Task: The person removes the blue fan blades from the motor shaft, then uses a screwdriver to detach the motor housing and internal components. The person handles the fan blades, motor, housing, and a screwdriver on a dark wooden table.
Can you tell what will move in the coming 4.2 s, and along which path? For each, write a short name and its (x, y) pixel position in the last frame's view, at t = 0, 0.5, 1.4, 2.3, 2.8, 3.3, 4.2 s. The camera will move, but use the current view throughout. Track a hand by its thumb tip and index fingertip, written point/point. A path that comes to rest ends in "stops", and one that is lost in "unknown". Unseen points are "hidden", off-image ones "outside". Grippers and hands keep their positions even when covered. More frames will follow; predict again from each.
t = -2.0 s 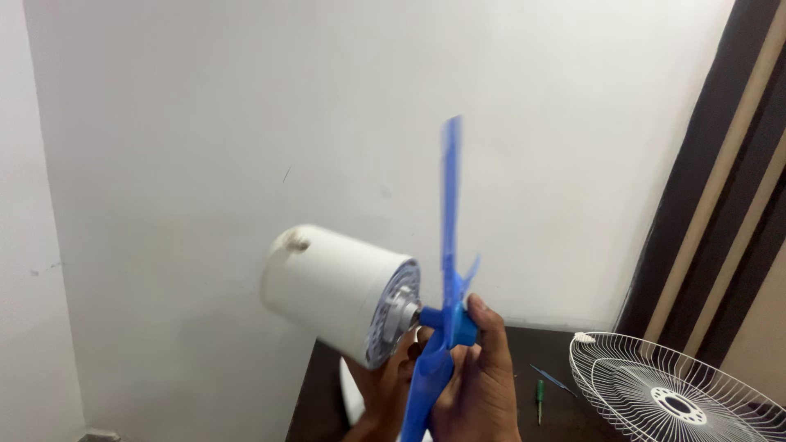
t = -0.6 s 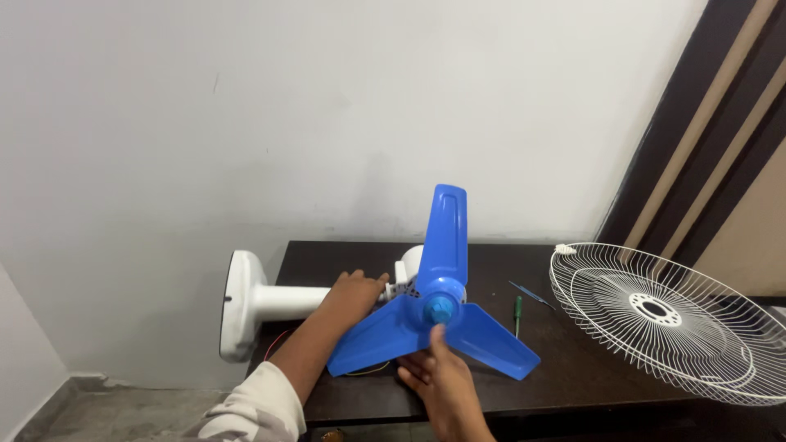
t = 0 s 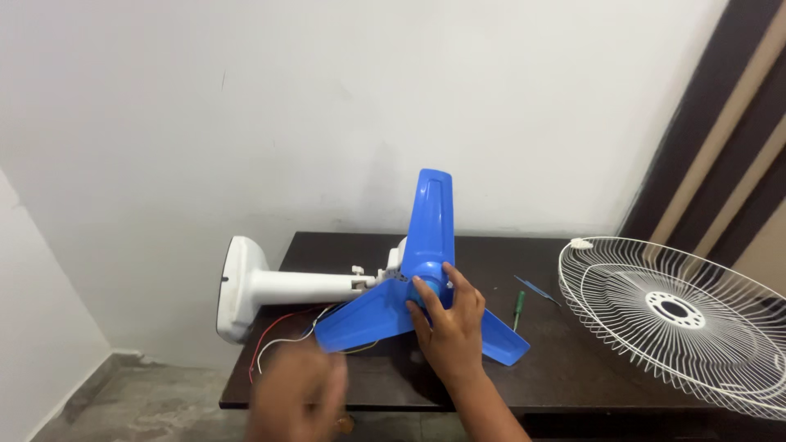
blue blade retaining cap: (429, 287) (429, 287) (429, 287) (364, 300) (374, 315) (369, 312) (369, 310)
left hand: (342, 356)/(335, 325) outside outside (384, 306)/(388, 270) (383, 313)/(384, 279) (387, 317)/(381, 274) (396, 323)/(378, 270)
right hand: (409, 305)/(416, 278) (405, 307)/(433, 292) (405, 305)/(431, 285) (410, 308)/(414, 282) (402, 307)/(423, 290) (407, 313)/(420, 284) (407, 307)/(423, 281)

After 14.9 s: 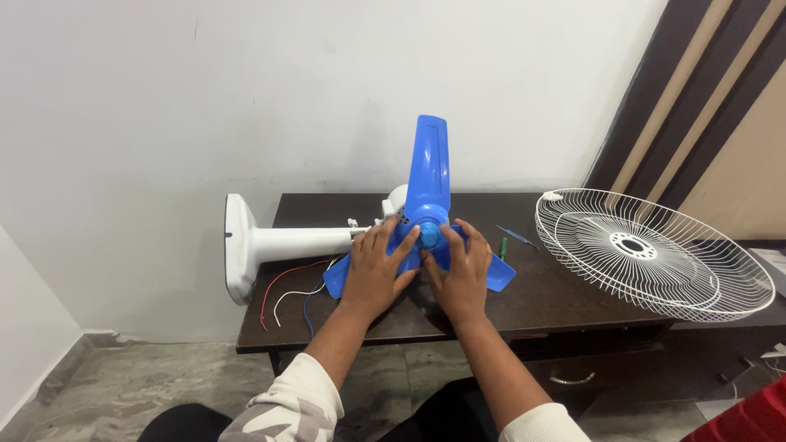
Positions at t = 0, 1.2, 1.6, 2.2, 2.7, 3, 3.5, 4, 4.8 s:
blue blade retaining cap: (429, 235) (433, 232) (437, 230) (429, 233) (438, 228) (440, 238) (449, 240) (535, 253) (528, 289)
left hand: (414, 273)/(417, 228) (415, 271)/(420, 223) (418, 270)/(423, 224) (415, 269)/(421, 226) (420, 265)/(427, 219) (421, 268)/(427, 223) (420, 272)/(426, 234) (420, 271)/(416, 225) (417, 271)/(398, 221)
right hand: (424, 253)/(442, 229) (430, 252)/(449, 229) (430, 251)/(450, 229) (427, 251)/(442, 227) (436, 248)/(454, 228) (439, 253)/(451, 226) (438, 250)/(461, 235) (517, 247)/(541, 257) (432, 265)/(444, 218)

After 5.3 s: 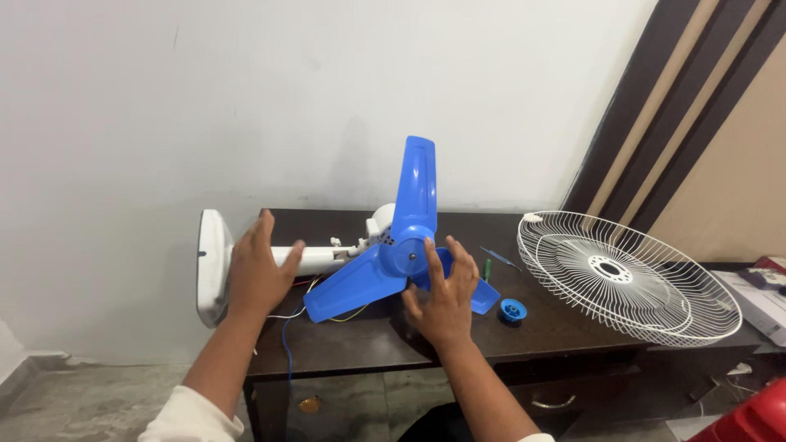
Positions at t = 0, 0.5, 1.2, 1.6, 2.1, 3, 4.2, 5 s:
blue three-blade fan propeller: (410, 254) (417, 255) (413, 254) (413, 259) (417, 261) (422, 265) (622, 233) (621, 259)
left hand: (305, 250)/(275, 216) (327, 289)/(301, 241) (311, 275)/(299, 240) (314, 278)/(302, 245) (317, 278)/(307, 242) (317, 275)/(306, 241) (300, 279)/(294, 247) (312, 284)/(303, 253)
right hand: (411, 287)/(429, 239) (409, 289)/(426, 242) (410, 284)/(448, 241) (408, 286)/(450, 245) (414, 288)/(452, 255) (417, 287)/(455, 252) (613, 254)/(640, 235) (574, 265)/(587, 245)

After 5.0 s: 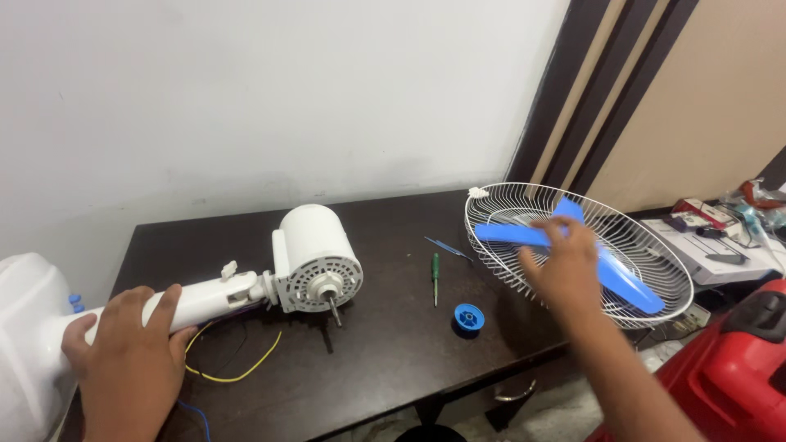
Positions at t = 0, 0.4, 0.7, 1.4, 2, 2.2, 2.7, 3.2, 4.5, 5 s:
white fan motor with stand: (192, 303) (190, 299) (192, 301) (185, 301) (221, 305) (228, 296) (296, 279) (289, 280) (287, 268) (288, 269)
blue blade retaining cap: (468, 318) (500, 275) (537, 276) stops
left hand: (190, 332)/(170, 292) (190, 324)/(171, 283) (187, 329)/(165, 287) (174, 328)/(161, 298) (200, 320)/(184, 299) (209, 309)/(192, 294) (302, 276)/(250, 234) (298, 315)/(259, 253) (260, 296)/(256, 265) (257, 296)/(254, 268)
right hand: (521, 255)/(532, 230) (498, 302)/(496, 287) (528, 269)/(534, 254) (305, 314)/(332, 251) (335, 292)/(373, 255) (331, 294)/(372, 252) (330, 291)/(367, 253) (353, 284)/(376, 260) stops

